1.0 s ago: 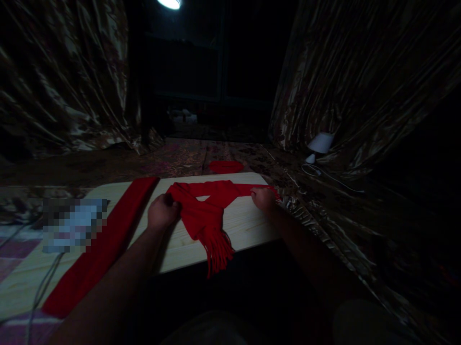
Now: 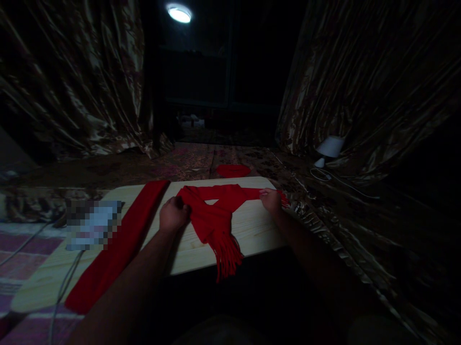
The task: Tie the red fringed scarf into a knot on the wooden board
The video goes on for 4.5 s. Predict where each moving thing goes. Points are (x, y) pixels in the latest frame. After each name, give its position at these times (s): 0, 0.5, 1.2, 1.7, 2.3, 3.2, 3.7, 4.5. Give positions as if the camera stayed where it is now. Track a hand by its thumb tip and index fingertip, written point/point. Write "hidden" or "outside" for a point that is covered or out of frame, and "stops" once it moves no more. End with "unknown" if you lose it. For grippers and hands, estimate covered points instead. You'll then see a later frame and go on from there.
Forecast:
right hand: (263, 195)/(259, 193) (264, 197)/(259, 196) (258, 197)/(253, 187) (253, 199)/(249, 191) (248, 202)/(250, 186) (265, 201)/(269, 187) (270, 202)/(271, 191) (273, 195)/(276, 188)

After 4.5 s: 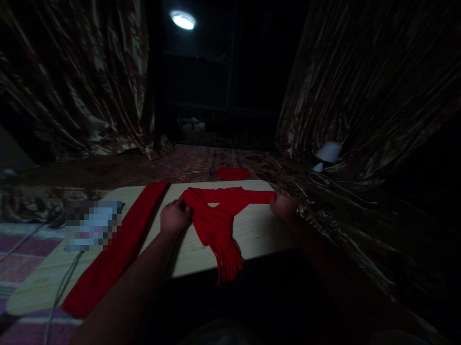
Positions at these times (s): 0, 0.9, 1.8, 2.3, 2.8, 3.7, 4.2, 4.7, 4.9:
red fringed scarf: (223, 213) (215, 222) (222, 214) (222, 215) (222, 214) (219, 211) stops
right hand: (273, 198)/(276, 191) (213, 223)/(209, 220) (250, 194)/(245, 193) (259, 196)/(257, 194) (246, 201)/(247, 196) (234, 194)/(236, 187) (242, 194)/(243, 191) (245, 204)/(245, 204) (247, 204)/(245, 205)

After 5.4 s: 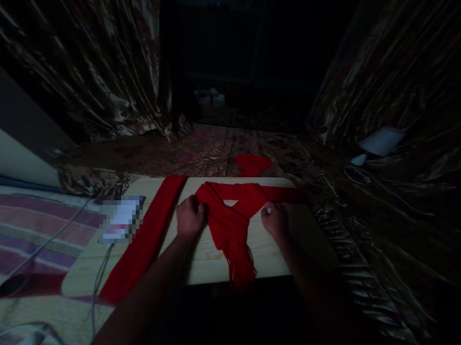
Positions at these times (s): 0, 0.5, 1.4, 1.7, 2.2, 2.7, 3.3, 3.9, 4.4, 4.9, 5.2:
red fringed scarf: (237, 214) (237, 214) (237, 214) (237, 214) (237, 214) (240, 211) (232, 217) (230, 209) (244, 205) stops
right hand: (268, 210)/(267, 210) (268, 216)/(268, 214) (266, 219)/(267, 217) (265, 220)/(266, 217) (269, 215)/(267, 213) (252, 185)/(250, 186) (197, 199)/(203, 187) (220, 171)/(220, 167) unknown

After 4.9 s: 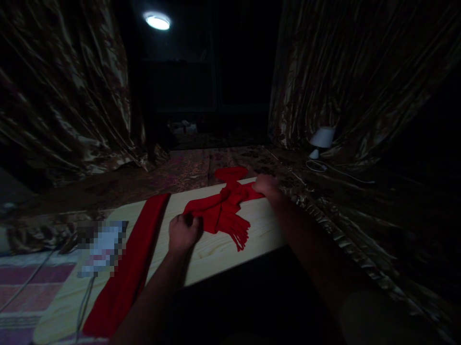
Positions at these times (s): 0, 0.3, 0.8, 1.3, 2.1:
red fringed scarf: (225, 205) (225, 207) (227, 206) (224, 210) (220, 213)
left hand: (196, 217)/(191, 218) (203, 221)/(204, 213) (200, 218)/(199, 211) (183, 217)/(179, 212) (187, 215)/(189, 213)
right hand: (253, 184)/(256, 179) (234, 196)/(231, 179) (248, 178)/(246, 180) unknown

